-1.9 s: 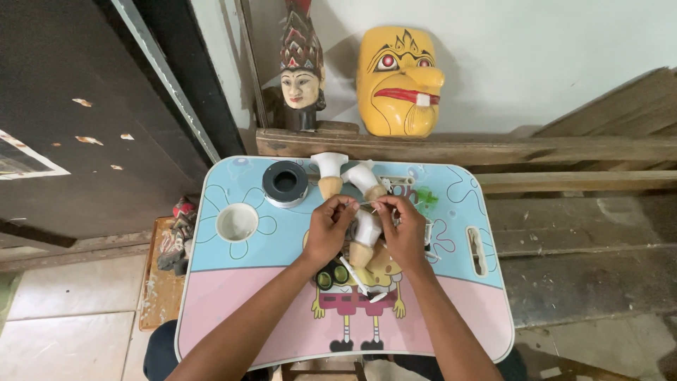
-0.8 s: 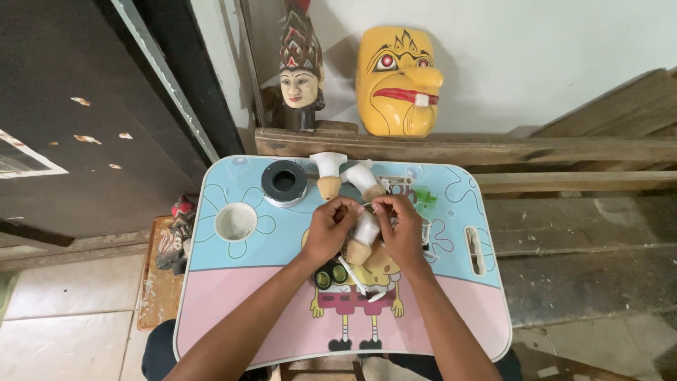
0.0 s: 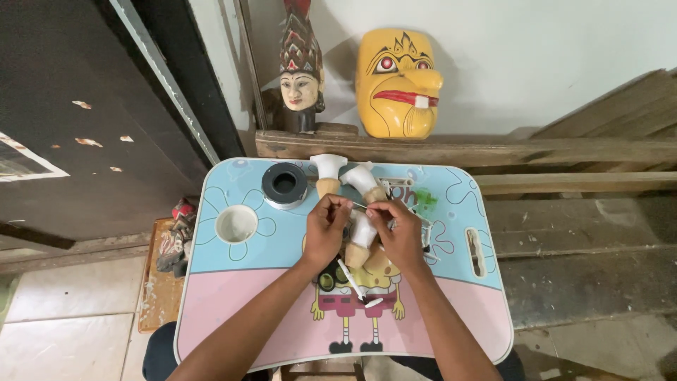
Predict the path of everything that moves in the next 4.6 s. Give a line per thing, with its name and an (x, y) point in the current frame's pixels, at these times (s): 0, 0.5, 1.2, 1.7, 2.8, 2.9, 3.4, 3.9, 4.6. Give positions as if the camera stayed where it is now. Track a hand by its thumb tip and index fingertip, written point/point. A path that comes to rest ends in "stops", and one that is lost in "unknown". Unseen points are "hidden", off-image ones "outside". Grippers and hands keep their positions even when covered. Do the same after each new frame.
left hand: (347, 204)/(350, 206) (362, 209)/(365, 210) (368, 220)/(363, 216) (363, 214)/(363, 211) (359, 212)/(361, 212) (360, 211)/(362, 211) (362, 209)/(363, 209) (361, 215)/(361, 214) (362, 216)/(363, 212)

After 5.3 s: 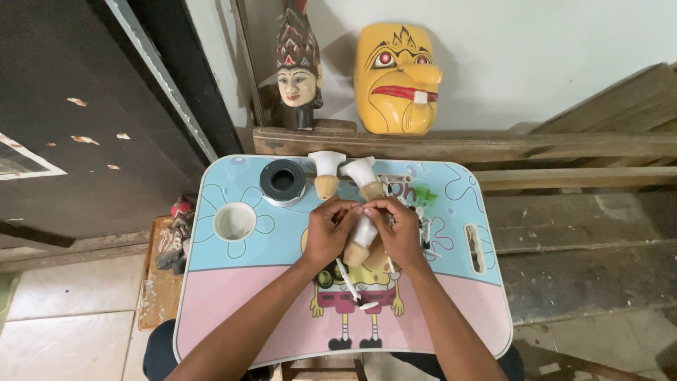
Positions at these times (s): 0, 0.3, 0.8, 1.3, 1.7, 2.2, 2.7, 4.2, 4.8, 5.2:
left hand: (361, 209)/(362, 207) (353, 204)/(357, 204) (351, 202)/(355, 203) (353, 204)/(356, 204) (349, 207)/(349, 202) (340, 204)/(341, 200) (341, 206)/(344, 203) (353, 206)/(353, 209) (349, 202)/(350, 209) (346, 201)/(343, 217)
right hand: (367, 209)/(364, 207) (366, 208)/(364, 205) (365, 210)/(360, 204) (367, 211)/(361, 207) (361, 212)/(366, 196) (366, 225)/(371, 195) (371, 226)/(356, 199) (359, 210)/(356, 205) (361, 211)/(358, 205) (406, 197)/(399, 192)

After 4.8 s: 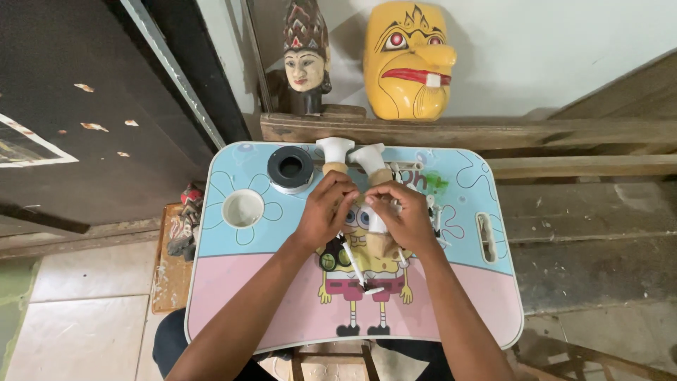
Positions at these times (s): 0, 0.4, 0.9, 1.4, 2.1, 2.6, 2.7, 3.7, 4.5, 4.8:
white jointed puppet arm: hidden (404, 193) (401, 194) (409, 193) (402, 202) (406, 187) (410, 184) (397, 197) (365, 208) (363, 212)
left hand: (356, 190)/(357, 196) (353, 188)/(350, 205) (364, 193)/(362, 181) (368, 196)/(365, 186) (366, 195)/(367, 186) (364, 194)/(365, 186) (364, 194)/(365, 186) (360, 191)/(362, 187) (368, 205)/(366, 197) (372, 204)/(371, 197)
right hand: (368, 199)/(365, 193) (414, 185)/(407, 180) (397, 189)/(403, 177) (421, 179)/(426, 165) (405, 194)/(406, 184) (411, 186)/(413, 182) (414, 182)/(412, 178) (403, 191)/(392, 191) (372, 203)/(376, 191) (364, 208)/(368, 190)

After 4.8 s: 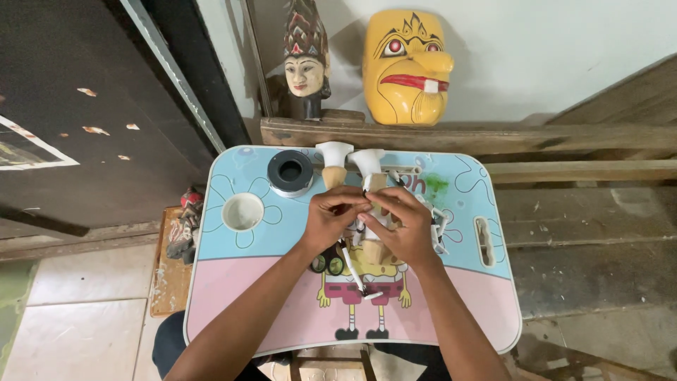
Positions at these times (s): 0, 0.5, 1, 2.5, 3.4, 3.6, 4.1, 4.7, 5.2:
thin needle with thread: hidden hidden (370, 197) (383, 191) hidden hidden hidden hidden hidden
left hand: (370, 207)/(370, 200) (370, 209)/(371, 205) (362, 200)/(358, 197) (360, 207)/(376, 188) (375, 218)/(373, 193) stops
right hand: (363, 211)/(366, 193) (367, 209)/(363, 201) (385, 198)/(379, 196) (395, 189)/(398, 183) (383, 191)/(383, 190) stops

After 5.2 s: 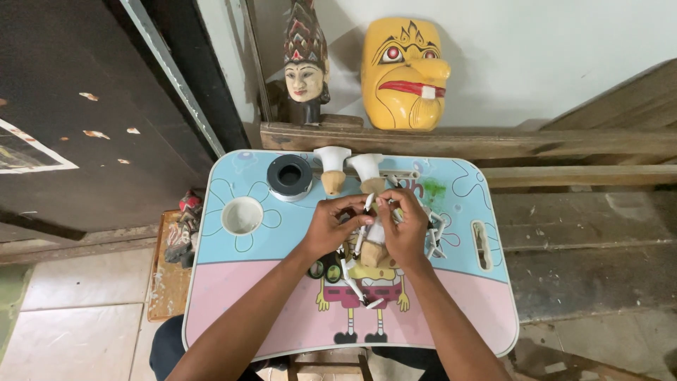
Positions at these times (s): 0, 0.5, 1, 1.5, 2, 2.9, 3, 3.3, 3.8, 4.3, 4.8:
left hand: (371, 221)/(370, 198) (372, 219)/(371, 196) (371, 215)/(371, 192) (372, 219)/(372, 196) (371, 216)/(371, 193) (369, 213)/(370, 194) (369, 215)/(370, 195) (371, 218)/(371, 197) (371, 216)/(371, 195) (372, 215)/(373, 194) (360, 198)/(368, 195)

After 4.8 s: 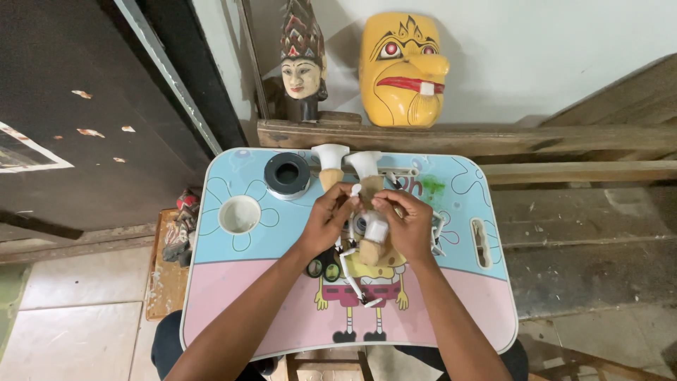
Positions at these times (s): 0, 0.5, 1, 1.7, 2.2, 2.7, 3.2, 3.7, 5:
left hand: (359, 196)/(367, 193) (367, 206)/(364, 205) (361, 198)/(365, 203) (346, 199)/(359, 206) (358, 203)/(373, 196) stops

